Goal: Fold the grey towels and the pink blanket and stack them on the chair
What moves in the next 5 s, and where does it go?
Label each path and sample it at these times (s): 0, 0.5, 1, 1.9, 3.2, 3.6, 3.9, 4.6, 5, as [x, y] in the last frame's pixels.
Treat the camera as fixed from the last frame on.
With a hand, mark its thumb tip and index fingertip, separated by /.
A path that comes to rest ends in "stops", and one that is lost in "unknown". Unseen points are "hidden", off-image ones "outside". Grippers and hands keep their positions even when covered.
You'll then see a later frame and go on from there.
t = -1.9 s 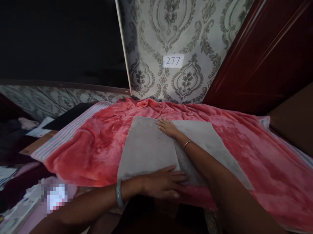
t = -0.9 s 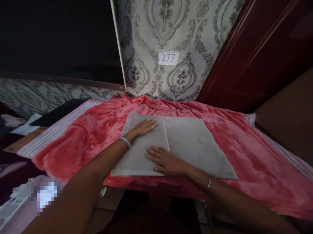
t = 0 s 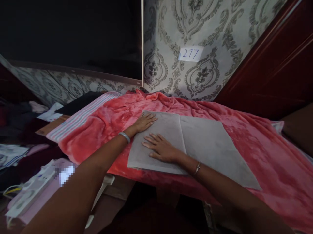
grey towel: [188, 146] [188, 146] [188, 146] [188, 146] [183, 144] [176, 144] [164, 143] [165, 140] [167, 140]
left hand: [152, 123]/[157, 119] [153, 123]/[157, 119] [149, 121]/[152, 117] [174, 131]/[177, 125] [177, 135]/[180, 127] [178, 124]/[177, 120] [171, 124]/[168, 126] [154, 128]/[155, 123] [157, 128]/[154, 124]
right hand: [147, 157]/[141, 144] [147, 183]/[137, 165] [136, 152]/[132, 141] [162, 160]/[160, 146] [233, 148]/[228, 144] [202, 126]/[195, 117] unknown

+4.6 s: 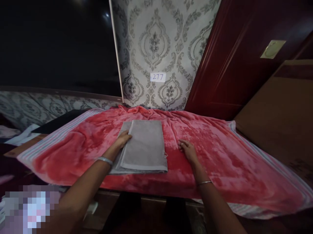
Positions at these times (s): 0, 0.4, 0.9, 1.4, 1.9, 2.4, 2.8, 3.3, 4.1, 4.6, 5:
left hand: [133, 137]/[134, 133] [135, 137]/[134, 134] [128, 148]/[126, 149] [127, 153]/[125, 156] [126, 152]/[127, 147] [137, 144]/[139, 137] [139, 146]/[142, 139] [143, 132]/[141, 126] [143, 132]/[141, 125] [140, 131]/[140, 126] [140, 131]/[140, 125]
right hand: [180, 143]/[179, 141] [181, 144]/[179, 142] [181, 145]/[179, 143] [182, 146]/[180, 143] [179, 146]/[177, 144] [142, 153]/[139, 144] [136, 162]/[133, 152] [136, 163]/[132, 153] [145, 130]/[146, 123] [145, 136]/[144, 129] [138, 176]/[132, 163]

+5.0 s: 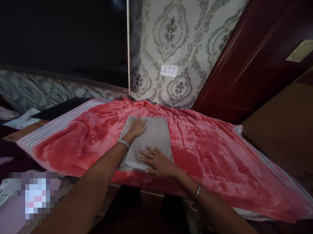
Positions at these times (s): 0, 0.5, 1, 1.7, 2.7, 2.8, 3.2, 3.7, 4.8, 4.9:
left hand: [145, 126]/[145, 120] [149, 149]/[147, 137] [148, 161]/[145, 146] [144, 171]/[143, 153] [138, 162]/[138, 147] [138, 163]/[138, 148] [135, 165]/[136, 151] [134, 161]/[135, 149] [164, 139]/[167, 134] [165, 137]/[169, 131]
right hand: [143, 173]/[137, 158] [150, 127]/[147, 121] [139, 132]/[138, 125] [134, 126]/[135, 121] [129, 129]/[128, 123] [128, 130]/[128, 124] [127, 129]/[127, 123] [140, 159]/[137, 146] [152, 164]/[150, 151] [152, 165]/[150, 151]

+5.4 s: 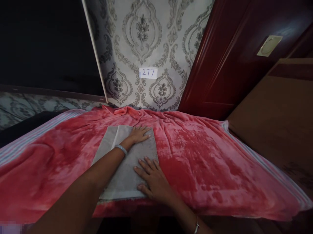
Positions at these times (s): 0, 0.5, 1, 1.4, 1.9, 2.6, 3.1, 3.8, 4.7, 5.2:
grey towel: [127, 161] [127, 161] [127, 161] [127, 161] [126, 162] [123, 163] [125, 163] [118, 163] [142, 156] [142, 164]
left hand: [150, 136]/[150, 129] [150, 138]/[151, 130] [146, 176]/[152, 162] [128, 213]/[138, 189] [125, 202]/[132, 179] [138, 186]/[140, 168] [137, 191]/[142, 175] [138, 146]/[135, 149] [122, 137]/[128, 137] unknown
right hand: [136, 189]/[133, 169] [136, 186]/[134, 168] [147, 180]/[144, 178] [154, 177]/[150, 174] [155, 171]/[158, 157] [151, 166]/[153, 154] [154, 160]/[151, 159] unknown

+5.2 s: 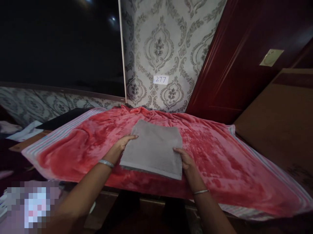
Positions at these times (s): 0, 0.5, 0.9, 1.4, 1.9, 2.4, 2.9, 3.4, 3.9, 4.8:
right hand: [173, 150]/[171, 148] [172, 151]/[171, 152] [172, 159]/[170, 153] [164, 150]/[166, 139] [159, 150]/[158, 144] [154, 139]/[153, 132] [153, 139]/[152, 132] [149, 142]/[149, 133] [148, 185]/[142, 165] [159, 172]/[154, 157]

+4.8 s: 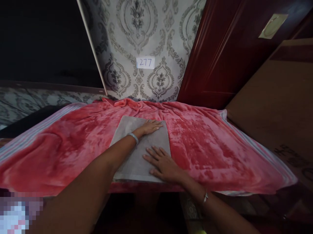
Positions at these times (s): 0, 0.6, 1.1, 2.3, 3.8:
left hand: [159, 128]/[162, 126] [136, 125]/[139, 123] [130, 127]/[134, 124] [143, 133]/[146, 126] [126, 168]/[126, 159]
right hand: [148, 173]/[142, 156] [132, 157]/[128, 145] [117, 164]/[113, 150] [137, 167]/[133, 153] [170, 169]/[167, 166]

